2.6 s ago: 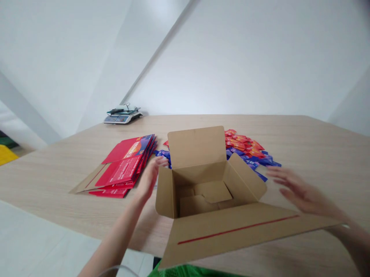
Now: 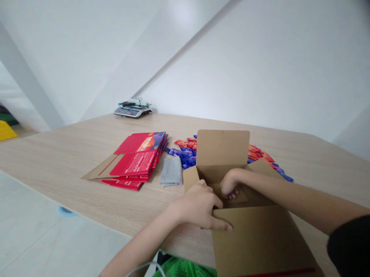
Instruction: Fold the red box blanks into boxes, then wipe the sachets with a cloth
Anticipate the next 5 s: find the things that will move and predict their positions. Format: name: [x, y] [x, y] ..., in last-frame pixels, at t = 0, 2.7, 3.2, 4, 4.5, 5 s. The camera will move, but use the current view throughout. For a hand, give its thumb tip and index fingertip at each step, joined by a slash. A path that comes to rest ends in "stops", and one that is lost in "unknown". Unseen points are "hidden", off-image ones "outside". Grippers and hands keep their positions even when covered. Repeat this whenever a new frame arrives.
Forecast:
red cardboard box: [237, 200] hidden hidden hidden [309, 140] [309, 140]
red cardboard box: [132, 155] [132, 155] [135, 157] [135, 160] [218, 166] [224, 179]

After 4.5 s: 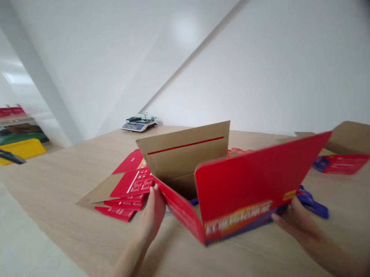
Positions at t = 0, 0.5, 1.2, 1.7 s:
red cardboard box: [223, 192] [229, 210] [241, 244] [246, 245]
right hand: [263, 200]/[262, 175] outside/[345, 246] [286, 232]/[275, 237] outside

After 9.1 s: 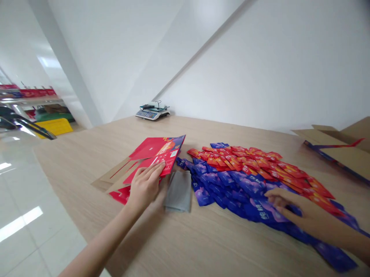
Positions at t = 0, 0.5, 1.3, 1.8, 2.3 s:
red cardboard box: [151, 160] [264, 238] outside [260, 265] [263, 274]
left hand: [158, 177]/[167, 168] [206, 274]/outside [185, 214]/[194, 205] [197, 187]/[199, 185] [226, 241]/[227, 240]
right hand: [275, 207]/[266, 197] [355, 246]/[330, 238] unknown

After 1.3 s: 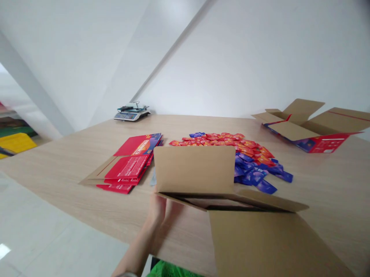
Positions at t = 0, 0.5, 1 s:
red cardboard box: [223, 204] [214, 198] [211, 198]
left hand: [164, 181]/[172, 177] [171, 161]/[173, 161] [189, 187]/[191, 186]

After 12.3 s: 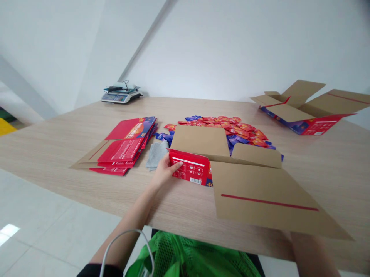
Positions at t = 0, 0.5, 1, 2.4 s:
left hand: [184, 164]/[181, 156] [166, 147]/[170, 145] [183, 168]/[179, 153] [163, 163]/[178, 161]

